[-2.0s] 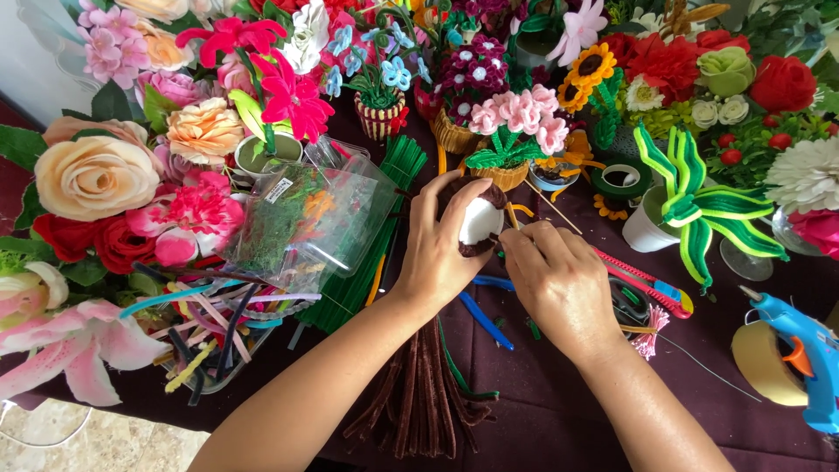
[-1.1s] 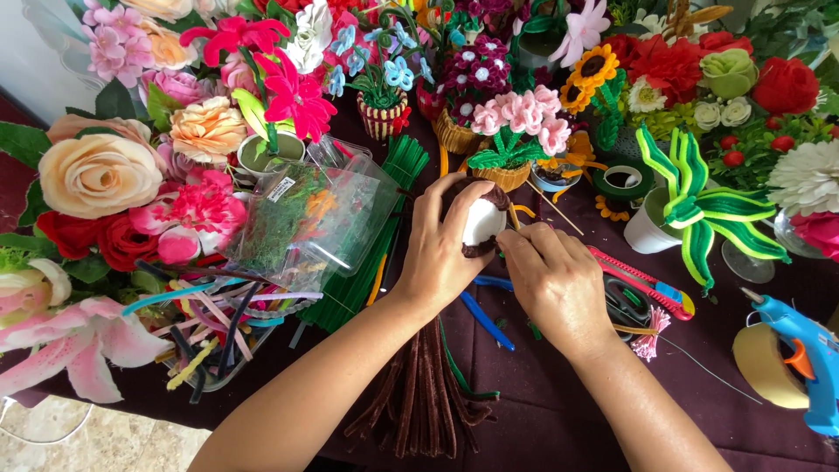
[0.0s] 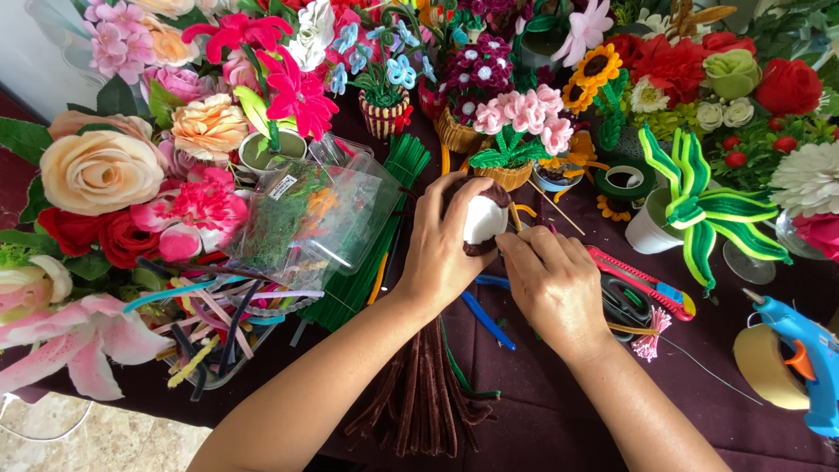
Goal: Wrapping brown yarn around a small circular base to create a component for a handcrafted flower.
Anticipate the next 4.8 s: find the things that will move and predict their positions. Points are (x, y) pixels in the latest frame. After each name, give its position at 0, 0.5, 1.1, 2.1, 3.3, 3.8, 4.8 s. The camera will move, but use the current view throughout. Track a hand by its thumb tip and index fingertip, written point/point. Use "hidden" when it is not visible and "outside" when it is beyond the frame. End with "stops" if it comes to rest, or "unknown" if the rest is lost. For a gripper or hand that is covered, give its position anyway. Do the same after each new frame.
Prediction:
small white cup base wrapped in brown chenille: (480, 218) (473, 209) (477, 206) (481, 213) (442, 201) stops
blue-handled cutting pliers: (481, 300) (481, 300) (481, 300) (481, 300) (509, 247) (491, 246) (495, 249)
short brown pipe cleaner: (498, 231) (499, 223) (503, 225) (510, 230) (474, 199) stops
left hand: (491, 244)/(490, 176) (507, 244)/(469, 174) (505, 245)/(474, 179) (485, 218)/(481, 184) (448, 193)/(418, 176) (464, 199)/(433, 170) (465, 203)/(439, 173)
right hand: (505, 240)/(507, 246) (521, 235)/(501, 221) (511, 233)/(504, 224) (508, 234)/(504, 224) (503, 251)/(489, 246) (503, 253)/(491, 235) (491, 241)/(475, 264)

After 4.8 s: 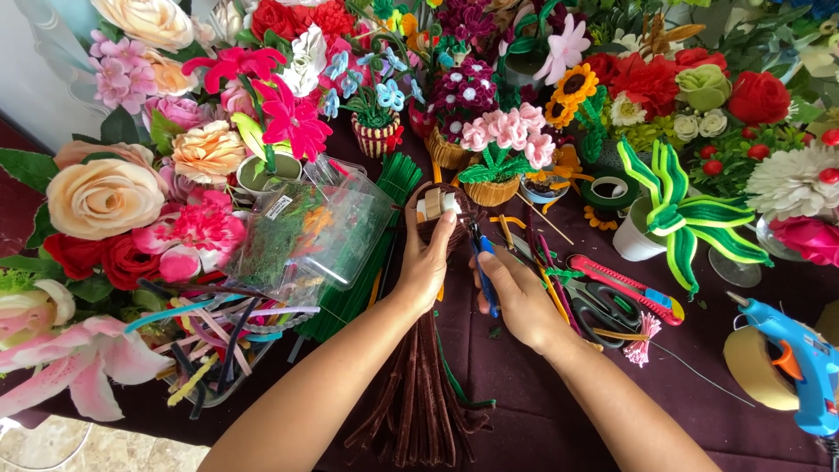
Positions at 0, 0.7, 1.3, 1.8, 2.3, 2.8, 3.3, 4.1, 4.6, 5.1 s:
small white cup base wrapped in brown chenille: (438, 216) (452, 219) (474, 230) (473, 229) (470, 226) (478, 234) (459, 219) (441, 210) stops
blue-handled cutting pliers: (484, 260) (481, 297) stops
long brown pipe cleaner: hidden hidden hidden hidden hidden hidden hidden hidden (394, 376) (510, 339)
left hand: (455, 216)/(429, 188) (466, 227)/(444, 186) (492, 251)/(471, 195) (494, 254)/(467, 200) (492, 251)/(472, 197) (505, 262)/(485, 204) (472, 231)/(456, 178) (448, 207)/(432, 175) (447, 209)/(432, 176) (440, 207)/(431, 177)
right hand: (481, 251)/(467, 275) (502, 241)/(493, 234) (494, 243)/(497, 240) (488, 245)/(489, 242) (494, 247)/(490, 240) (495, 240)/(498, 236) (500, 240)/(501, 232) (419, 363)/(410, 373) (412, 354)/(410, 360) (521, 341)/(502, 350)

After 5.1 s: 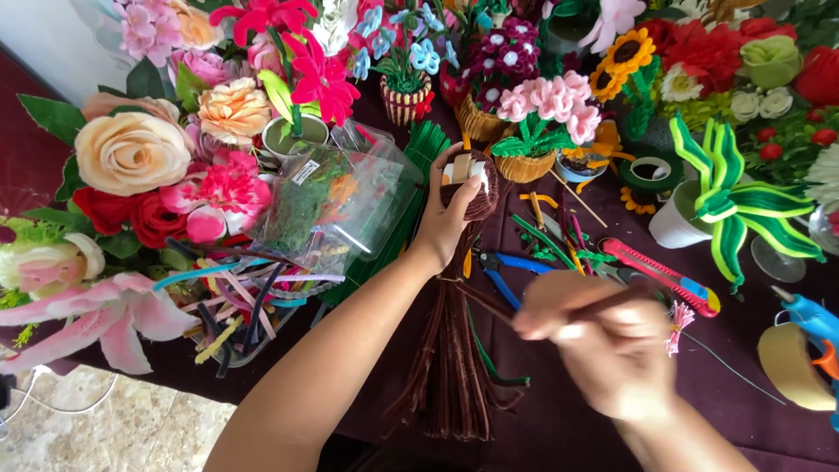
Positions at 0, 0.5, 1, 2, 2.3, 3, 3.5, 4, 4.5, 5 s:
small white cup base wrapped in brown chenille: (468, 185) (468, 188) (478, 193) (500, 212) (503, 214) (505, 216) (499, 204) (501, 199) (504, 206) (507, 214)
long brown pipe cleaner: (551, 321) (780, 318) (745, 256) (663, 275) (668, 280) (653, 280) (642, 266) (644, 272) (638, 269) (634, 263)
left hand: (472, 180)/(464, 148) (477, 186)/(464, 152) (492, 205)/(472, 156) (521, 239)/(515, 173) (513, 239)/(522, 179) (512, 241)/(524, 181) (529, 233)/(496, 165) (532, 231)/(505, 163) (501, 193)/(500, 171) (519, 215)/(516, 178)
right hand: (563, 325)/(541, 332) outside (761, 219)/(759, 199) (541, 233)/(535, 234) (541, 236)/(537, 239) (533, 241)/(532, 242) (535, 223)/(522, 211) (535, 224)/(528, 216) (533, 224)/(526, 218) (528, 224)/(529, 215)

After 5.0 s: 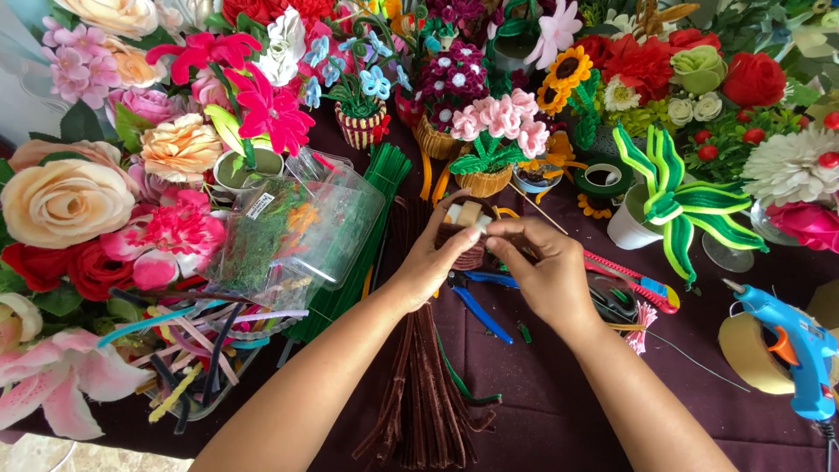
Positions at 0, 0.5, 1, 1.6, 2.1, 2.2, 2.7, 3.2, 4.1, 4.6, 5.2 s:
small white cup base wrapped in brown chenille: (467, 229) (448, 223) (430, 213) (429, 217) (433, 217) (435, 217) (439, 217) (442, 218) (425, 213) (455, 224) (471, 230)
blue-handled cutting pliers: (477, 291) (477, 291) (511, 256) (484, 257) (482, 258) (484, 258) (487, 257) (487, 262) (488, 256) (488, 292) (488, 292)
long brown pipe cleaner: (590, 269) (531, 218) (494, 144) (512, 174) (496, 211) (510, 189) (535, 203) (548, 205) (559, 226) stops
left hand: (477, 231)/(473, 193) (450, 212)/(441, 195) (414, 192)/(403, 185) (433, 216)/(413, 185) (436, 219)/(421, 185) (440, 218)/(424, 185) (452, 220)/(433, 185) (455, 221)/(435, 183) (435, 212)/(409, 182) (472, 238)/(448, 188) (490, 254)/(474, 199)
right hand: (487, 238)/(487, 229) (482, 326)/(487, 270) (510, 282)/(488, 256) (483, 269)/(463, 251) (480, 281)/(467, 251) (482, 279)/(467, 253) (485, 274)/(467, 259) (486, 261)/(464, 276) (476, 273)/(493, 254) (503, 244)/(494, 236) (495, 242)/(496, 240)

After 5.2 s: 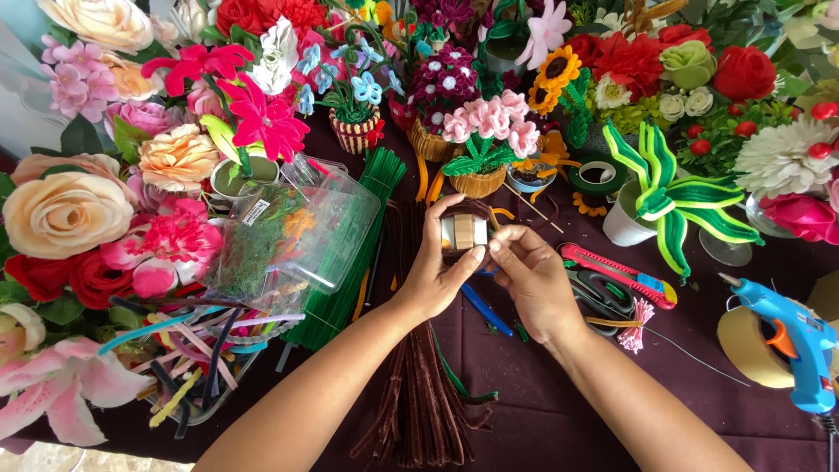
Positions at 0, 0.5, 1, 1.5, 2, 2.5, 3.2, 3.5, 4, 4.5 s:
small white cup base wrapped in brown chenille: (464, 231) (466, 232) (470, 236) (434, 218) (447, 210) (463, 227) (474, 232) (472, 232) (462, 221) (461, 218)
long brown pipe cleaner: (540, 223) (540, 223) (540, 223) (540, 223) (527, 235) (563, 258) (582, 272) (580, 272) (583, 276) (591, 271)
left hand: (483, 255)/(466, 200) (486, 254)/(461, 201) (489, 257)/(469, 203) (444, 221)/(415, 181) (482, 220)/(432, 183) (486, 256)/(463, 190) (474, 263)/(486, 203) (477, 262)/(481, 201) (488, 251)/(453, 184) (492, 254)/(454, 183)
right hand: (489, 243)/(489, 240) (481, 250)/(483, 239) (485, 248)/(483, 245) (460, 265)/(458, 257) (528, 226)/(520, 225) (506, 248)/(497, 243) (500, 258)/(496, 258) (495, 258)/(494, 260) (498, 251)/(483, 249) (498, 248)/(489, 241)

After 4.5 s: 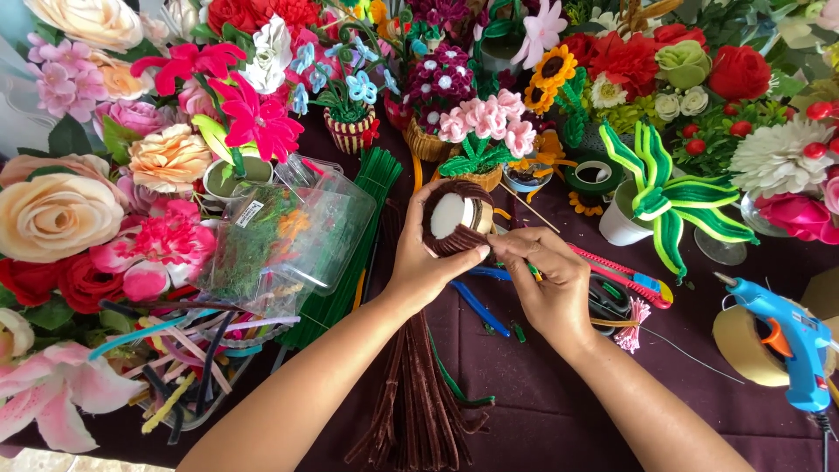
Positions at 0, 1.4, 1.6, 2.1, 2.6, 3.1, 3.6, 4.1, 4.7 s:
small white cup base wrapped in brown chenille: (458, 218) (444, 219) (443, 219) (423, 214) (430, 217) (433, 218) (430, 217) (426, 216) (462, 232)
blue-handled cutting pliers: (476, 287) (476, 287) (476, 287) (496, 250) (484, 256) (487, 257) (488, 250) (475, 283) (475, 283)
long brown pipe cleaner: (590, 273) (524, 217) (508, 208) (490, 177) (502, 192) (505, 193) (504, 200) hidden hidden
left hand: (489, 255)/(451, 182) (450, 221)/(440, 195) (446, 221)/(440, 192) (427, 214)/(404, 186) (448, 223)/(418, 185) (450, 225)/(420, 186) (448, 223)/(418, 186) (441, 225)/(408, 185) (482, 258)/(456, 195)
right hand: (495, 248)/(486, 242) (468, 309)/(478, 267) (475, 313)/(487, 263) (491, 260)/(473, 250) (490, 263)/(466, 261) (485, 256)/(467, 282) (484, 260)/(473, 267) (459, 290)/(476, 253) (493, 245)/(485, 245)

